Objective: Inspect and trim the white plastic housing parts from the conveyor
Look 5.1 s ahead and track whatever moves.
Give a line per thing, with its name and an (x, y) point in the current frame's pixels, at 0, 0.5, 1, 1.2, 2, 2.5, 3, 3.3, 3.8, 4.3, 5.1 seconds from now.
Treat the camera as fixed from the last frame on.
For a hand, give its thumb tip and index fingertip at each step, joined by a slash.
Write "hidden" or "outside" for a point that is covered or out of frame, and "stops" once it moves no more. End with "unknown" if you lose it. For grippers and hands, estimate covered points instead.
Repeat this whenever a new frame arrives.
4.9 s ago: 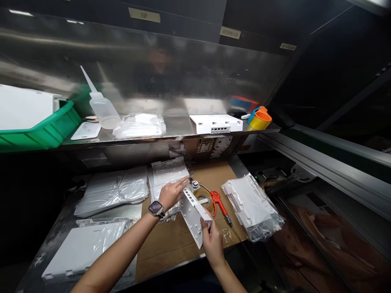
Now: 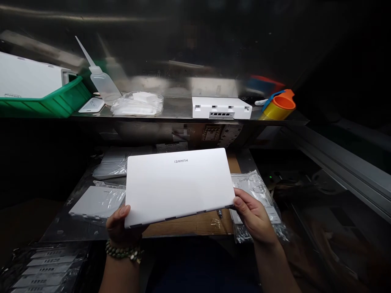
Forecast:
white plastic housing: (179, 186) (186, 192) (191, 192) (184, 193) (130, 208) (131, 193) (145, 183) (150, 182) (151, 181) (140, 187) (144, 205)
small white wiping pad: hidden hidden hidden hidden (196, 184) (192, 169) (142, 220) (146, 220) (157, 208) (193, 178) (188, 157)
left hand: (125, 197)/(140, 178) (149, 191)/(151, 186) (160, 199)/(162, 197) (122, 190)/(148, 197) (97, 218)/(106, 206) (99, 195)/(120, 176) (118, 178)/(139, 168) (123, 177)/(138, 166) (117, 180)/(138, 165) (95, 197)/(106, 177) (95, 209)/(104, 188)
right hand: (234, 198)/(223, 186) (232, 199)/(227, 184) (227, 194)/(227, 184) (223, 195)/(220, 191) (195, 184)/(194, 182) (192, 170)/(191, 171) (137, 232)/(129, 226) (143, 226)/(137, 222) (153, 213)/(149, 212) (192, 181)/(190, 179) (188, 159)/(185, 158)

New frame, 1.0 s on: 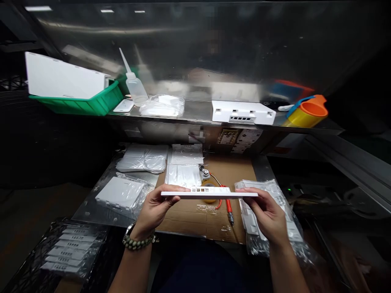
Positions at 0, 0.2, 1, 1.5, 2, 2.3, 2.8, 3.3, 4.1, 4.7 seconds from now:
white plastic housing: (209, 193) (202, 192) (148, 201) (152, 187) (165, 179) (170, 179) (171, 177) (160, 182) (163, 200) (176, 202)
small white wiping pad: hidden hidden (208, 186) (206, 171) (161, 212) (164, 213) (174, 203) (210, 180) (207, 159) (207, 160)
left hand: (180, 195)/(182, 193) (149, 182)/(169, 192) (121, 205)/(129, 196) (126, 184)/(143, 170) (144, 172)/(160, 164) (148, 171)/(160, 163) (143, 173)/(160, 162) (123, 185)/(134, 169) (123, 196)/(132, 179) (146, 199)/(149, 178)
right hand: (245, 200)/(245, 190) (240, 200)/(238, 195) (208, 186)/(206, 184) (206, 172)/(205, 173) (159, 222)/(153, 216) (165, 218)/(160, 213) (173, 208)/(170, 206) (210, 182)/(208, 180) (209, 160)/(205, 159) (208, 161)/(206, 160)

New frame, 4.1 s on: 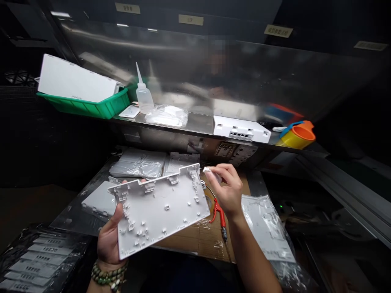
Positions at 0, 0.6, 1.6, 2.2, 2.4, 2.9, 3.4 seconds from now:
white plastic housing: (161, 209) (174, 212) (168, 217) (170, 210) (163, 209) (98, 249) outside
small white wiping pad: (207, 170) (207, 172) (203, 186) (204, 195) (205, 199) (206, 204) (206, 204)
orange air blow gun: (219, 212) (219, 212) (219, 212) (222, 208) (220, 212) (211, 220) (150, 280)
left hand: (120, 203)/(133, 185) (144, 207)/(149, 185) (158, 205)/(155, 188) (126, 205)/(158, 192) (113, 207)/(144, 190) (65, 282)/(81, 263) outside
right hand: (211, 172)/(207, 171) (209, 173)/(207, 172) (200, 185)/(199, 184) (222, 211)/(227, 209) (220, 216)/(223, 214) (211, 218)/(202, 219) outside/(163, 278)

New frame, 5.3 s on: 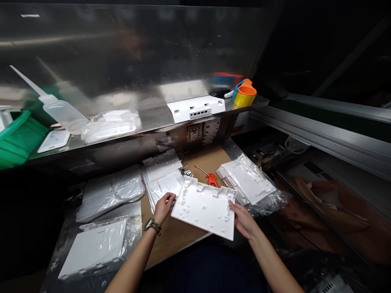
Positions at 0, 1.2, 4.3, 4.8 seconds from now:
white plastic housing: (205, 208) (185, 198) hidden hidden
left hand: (175, 195)/(176, 199) (171, 187)/(170, 185) unknown
right hand: (228, 202)/(223, 203) (193, 204)/(193, 197) (356, 172)/(346, 168) outside

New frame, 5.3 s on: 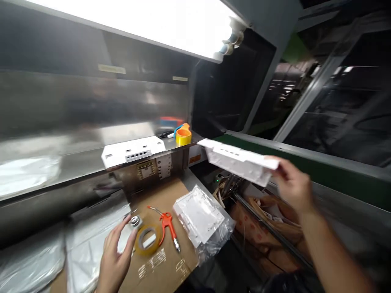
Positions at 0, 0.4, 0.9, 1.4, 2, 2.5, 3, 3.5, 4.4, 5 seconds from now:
white plastic housing: (238, 161) (97, 257) outside outside outside outside outside outside outside outside
small white wiping pad: (148, 241) hidden hidden hidden hidden hidden hidden (142, 223) (106, 247) (122, 226)
left hand: (137, 232)/(132, 217) (26, 291)/(35, 247) outside outside outside outside outside outside unknown
right hand: (269, 169)/(266, 158) (170, 225)/(158, 218) (142, 240)/(129, 235) (140, 246)/(132, 233) (149, 242)/(143, 228) (144, 232)/(134, 229) (138, 244)/(140, 236) (144, 222)/(148, 217) (117, 234)/(121, 230) (129, 214)/(130, 218)

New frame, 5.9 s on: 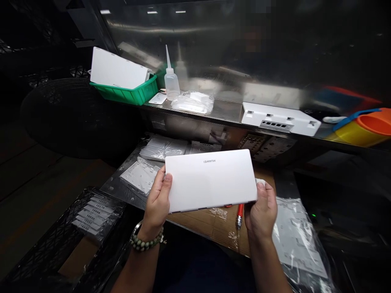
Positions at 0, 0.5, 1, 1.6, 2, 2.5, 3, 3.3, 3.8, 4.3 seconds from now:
white plastic housing: (211, 180) (207, 183) (203, 183) (214, 186) (214, 190) (208, 165) (203, 169) (193, 166) (190, 168) (191, 165)
small white wiping pad: (260, 183) (263, 187) (269, 185) (262, 186) (268, 193) (213, 193) (179, 203) (210, 195) (191, 198) (192, 197)
left hand: (170, 174)/(167, 162) (165, 172)/(161, 166) (177, 186)/(175, 180) (178, 189)/(186, 186) (174, 169)/(189, 167) (188, 169)/(193, 159) (187, 169)/(196, 159) (176, 159)/(185, 153) (173, 157)/(186, 151) (169, 159)/(183, 153)
right hand: (260, 182)/(258, 182) (264, 186)/(260, 185) (270, 183)/(267, 180) (266, 180)/(256, 184) (274, 188)/(262, 186) (213, 193)/(213, 187) (186, 210)/(182, 204) (206, 200)/(205, 191) (194, 201)/(190, 197) (197, 196)/(194, 192)

